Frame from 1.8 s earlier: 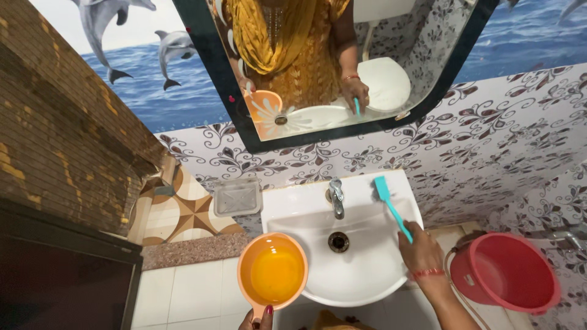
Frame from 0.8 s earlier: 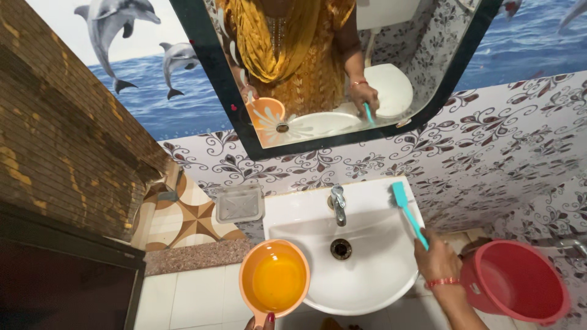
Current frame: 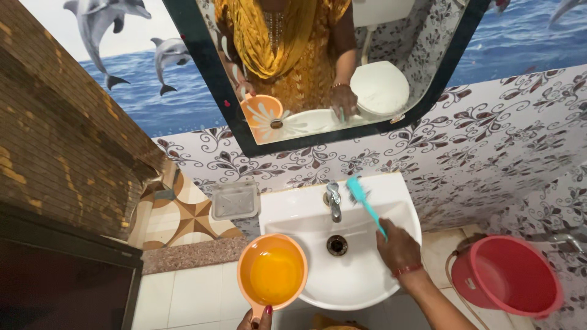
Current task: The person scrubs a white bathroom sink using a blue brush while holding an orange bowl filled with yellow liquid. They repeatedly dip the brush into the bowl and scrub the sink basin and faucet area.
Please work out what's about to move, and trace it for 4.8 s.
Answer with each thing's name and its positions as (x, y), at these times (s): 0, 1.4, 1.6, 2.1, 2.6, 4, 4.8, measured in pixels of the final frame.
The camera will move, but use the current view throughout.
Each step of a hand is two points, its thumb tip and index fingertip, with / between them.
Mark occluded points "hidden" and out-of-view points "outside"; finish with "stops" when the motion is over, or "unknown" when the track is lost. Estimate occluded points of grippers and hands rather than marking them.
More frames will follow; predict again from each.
turquoise scrub brush: (370, 210) (360, 219) (386, 231) (390, 227) (397, 229) (381, 227) (371, 215)
right hand: (381, 233)/(385, 223) (370, 239)/(375, 228) (395, 253)/(400, 241) (395, 251)/(402, 239) (401, 253)/(408, 241) (389, 250)/(394, 238) (381, 235)/(386, 224)

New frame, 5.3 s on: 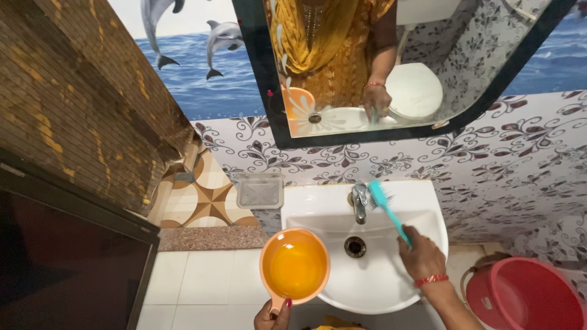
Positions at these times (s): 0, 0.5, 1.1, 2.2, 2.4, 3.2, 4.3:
orange plastic bowl with handle: (294, 266) (298, 266) (296, 264) (296, 271) (292, 278) (293, 267) (293, 273)
turquoise scrub brush: (392, 216) (392, 223) (420, 217) (345, 211) (355, 237) (346, 217) (344, 230)
right hand: (403, 237)/(408, 227) (407, 243)/(414, 231) (423, 239)/(431, 227) (354, 234)/(357, 223) (364, 259)/(366, 244) (353, 242)/(356, 228) (354, 250)/(356, 238)

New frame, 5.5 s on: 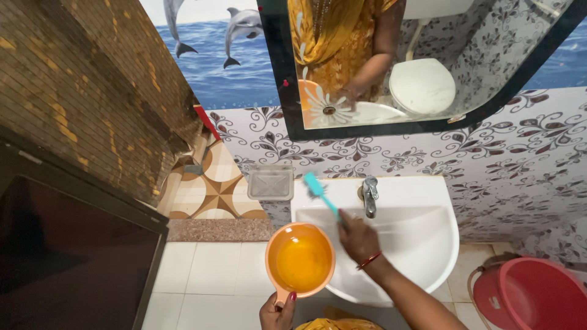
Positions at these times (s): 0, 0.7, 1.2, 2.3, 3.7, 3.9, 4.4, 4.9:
turquoise scrub brush: (329, 204) (365, 214) (367, 228) (374, 228) (402, 235) (435, 233) (432, 233) (438, 231)
right hand: (340, 224)/(341, 212) (373, 239)/(375, 225) (376, 258)/(378, 241) (387, 259)/(388, 242) (416, 264)/(419, 250) (437, 259)/(443, 247) (435, 258)/(441, 246) (440, 257)/(446, 245)

